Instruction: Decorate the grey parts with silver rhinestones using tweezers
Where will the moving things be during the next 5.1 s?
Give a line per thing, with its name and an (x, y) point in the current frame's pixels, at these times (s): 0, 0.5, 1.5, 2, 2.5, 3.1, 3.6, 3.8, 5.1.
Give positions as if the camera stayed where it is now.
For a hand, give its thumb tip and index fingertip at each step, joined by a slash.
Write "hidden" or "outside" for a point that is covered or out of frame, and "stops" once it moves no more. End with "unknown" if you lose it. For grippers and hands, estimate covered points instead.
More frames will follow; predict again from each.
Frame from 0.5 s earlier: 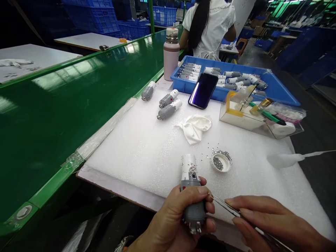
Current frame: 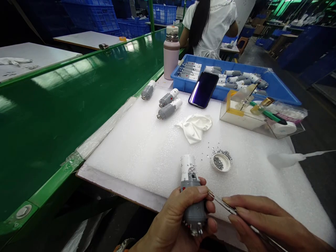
grey and white cylindrical part: (192, 195) (197, 202) (202, 210) (204, 211) (206, 212) (207, 215) (207, 216) (206, 216) (198, 204)
black tweezers: hidden (282, 210) (287, 208) (280, 207) (271, 196) (277, 205) (275, 206) (275, 207) (284, 194)
left hand: (207, 187)/(207, 187) (207, 191)/(216, 199) (222, 219)/(213, 199) unknown

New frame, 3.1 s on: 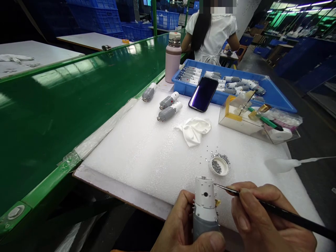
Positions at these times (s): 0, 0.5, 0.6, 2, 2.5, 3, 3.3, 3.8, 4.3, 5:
grey and white cylindrical part: (206, 219) (205, 220) (205, 220) (197, 207) (190, 203) (189, 193) (192, 194) (190, 198) stops
black tweezers: (274, 209) (273, 211) (272, 212) (281, 199) (257, 184) (268, 188) (268, 205) (275, 213) (264, 208) (266, 212)
left hand: (226, 236)/(217, 205) (227, 240)/(216, 203) (227, 242)/(214, 206) (217, 203)/(213, 210) (222, 213)/(205, 205) (214, 190)/(205, 185) (212, 187)/(206, 183) (211, 193)/(206, 185) (212, 207)/(206, 191) (211, 206)/(208, 193)
right hand: (240, 192)/(246, 195) (238, 192)/(243, 196) (237, 193)/(243, 198) (241, 178)/(243, 178) (229, 172)/(229, 172) (243, 180)/(239, 184) (238, 195)/(241, 200) (239, 202)/(242, 206) (236, 205)/(236, 206) (234, 208)/(236, 212)

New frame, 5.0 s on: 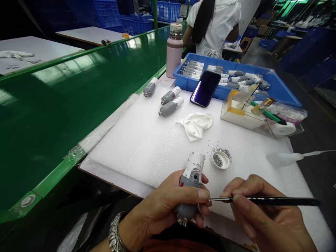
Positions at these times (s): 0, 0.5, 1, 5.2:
grey and white cylindrical part: (190, 188) (188, 189) (186, 182) (205, 204)
black tweezers: (265, 201) (268, 207) (272, 213) hidden
left hand: (212, 195)/(209, 184) (211, 189)/(204, 179) (213, 189)/(200, 179) (216, 217)/(214, 187)

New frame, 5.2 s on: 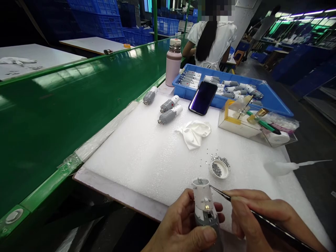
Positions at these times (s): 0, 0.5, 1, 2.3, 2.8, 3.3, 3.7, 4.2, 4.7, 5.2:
grey and white cylindrical part: (206, 218) (206, 219) (206, 217) (201, 216) (203, 216) (204, 216) (196, 215) (193, 206) (189, 204) (186, 203)
black tweezers: hidden hidden (267, 219) (269, 219) (271, 220) (271, 218) (288, 206) (263, 186) (256, 184) (258, 185)
left hand: (218, 233)/(215, 199) (217, 233)/(213, 200) (214, 229)/(213, 200) (211, 222)/(213, 208) unknown

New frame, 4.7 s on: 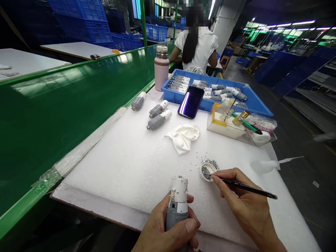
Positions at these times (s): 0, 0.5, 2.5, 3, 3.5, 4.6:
grey and white cylindrical part: (177, 214) (175, 214) (175, 213) (174, 212) (177, 216) (196, 225)
black tweezers: (243, 186) (244, 187) hidden hidden hidden (261, 221)
left hand: (202, 218)/(192, 202) (197, 211)/(189, 200) (190, 201)/(187, 193) (192, 206)/(187, 191) (188, 201)/(197, 209) (198, 221)/(206, 208)

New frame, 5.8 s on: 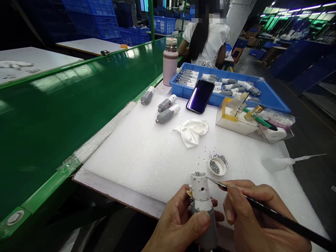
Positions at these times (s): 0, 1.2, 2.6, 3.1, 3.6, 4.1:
grey and white cylindrical part: (204, 212) (187, 204) (188, 198) (187, 203) (187, 203) (185, 202)
black tweezers: (268, 211) (258, 178) hidden hidden (267, 215) (266, 222)
left hand: (209, 211)/(214, 195) (209, 211)/(201, 191) (205, 188)/(202, 189) (202, 186)/(201, 193) (203, 185)/(202, 194) (204, 187)/(199, 189)
right hand: (228, 189)/(237, 201) (227, 168)/(229, 169) unknown

